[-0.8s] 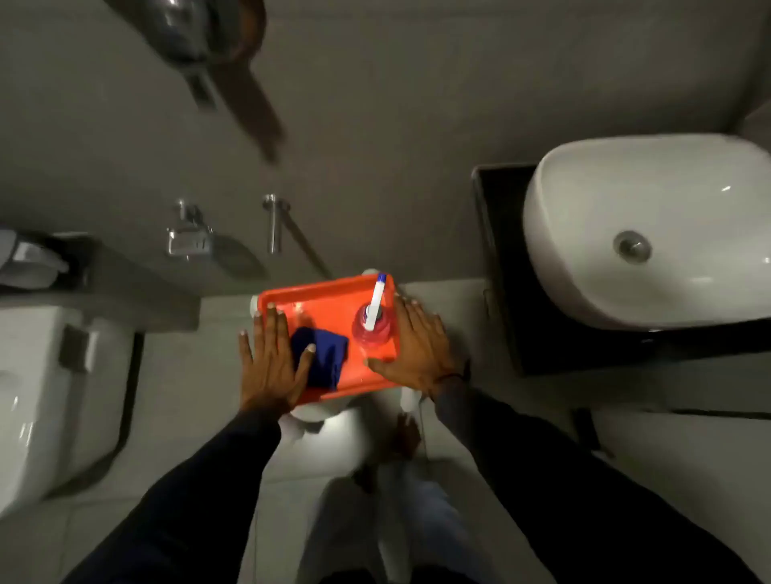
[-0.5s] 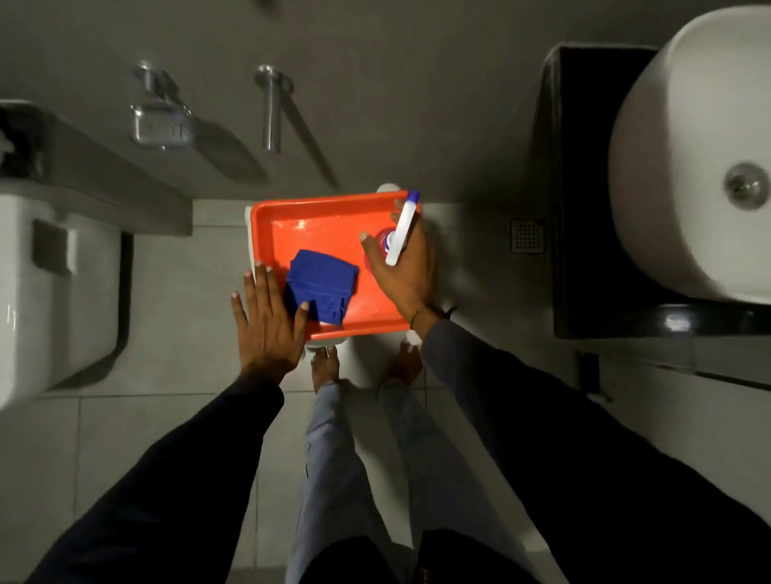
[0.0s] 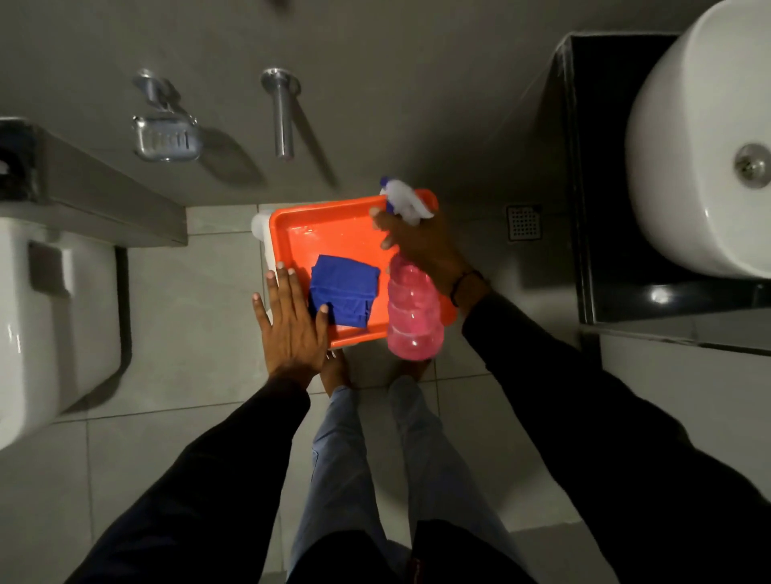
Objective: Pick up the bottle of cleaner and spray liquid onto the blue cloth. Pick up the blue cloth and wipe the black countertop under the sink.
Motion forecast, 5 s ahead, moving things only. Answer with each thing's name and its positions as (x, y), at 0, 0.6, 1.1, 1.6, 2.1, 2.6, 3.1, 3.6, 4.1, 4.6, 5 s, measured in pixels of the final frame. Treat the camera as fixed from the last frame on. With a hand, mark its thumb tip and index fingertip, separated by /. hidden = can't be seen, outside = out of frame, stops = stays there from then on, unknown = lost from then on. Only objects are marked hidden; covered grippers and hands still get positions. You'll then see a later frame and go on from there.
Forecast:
pink spray bottle: (412, 287) (404, 363) (410, 248) (417, 253) stops
folded blue cloth: (345, 290) (345, 290) (345, 290) (345, 290) (343, 293) (519, 360) (637, 315) (621, 301) (710, 305) outside (755, 305)
left hand: (321, 304)/(287, 274) (322, 307)/(291, 271) (325, 309)/(293, 271) (324, 277)/(307, 241) (328, 286)/(324, 260) (499, 360)/(493, 347) (627, 310)/(603, 300) (618, 238)/(593, 219) (760, 179)/(730, 122) (762, 182)/(728, 123) (744, 191)/(708, 136)
right hand: (371, 217)/(375, 211) (369, 311)/(373, 287) (412, 220)/(418, 225) (374, 308)/(391, 308) (351, 300)/(361, 296) (546, 375)/(553, 374) (670, 329)/(667, 327) (610, 346)/(622, 297) (720, 341)/(725, 302) outside (744, 343)/(759, 298)

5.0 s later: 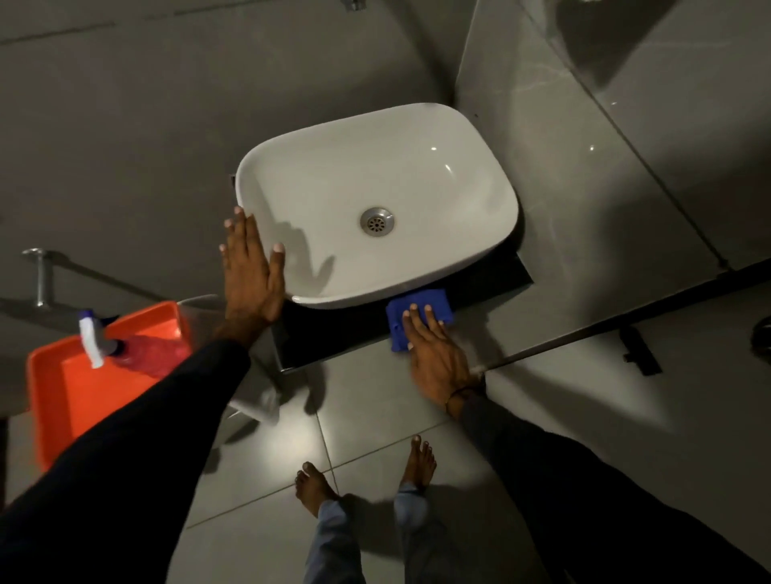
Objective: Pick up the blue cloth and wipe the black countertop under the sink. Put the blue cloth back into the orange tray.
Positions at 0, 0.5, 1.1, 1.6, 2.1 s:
folded blue cloth: (419, 318) (286, 360) (254, 404) (97, 429) (82, 401)
left hand: (275, 250)/(249, 222) (257, 359)/(272, 366) (234, 415)/(225, 412) (75, 437)/(77, 441) (51, 405)/(55, 402)
right hand: (414, 351)/(410, 312) (285, 386)/(282, 347) (258, 399)/(268, 400) (113, 421)/(127, 423) (129, 409)/(129, 416)

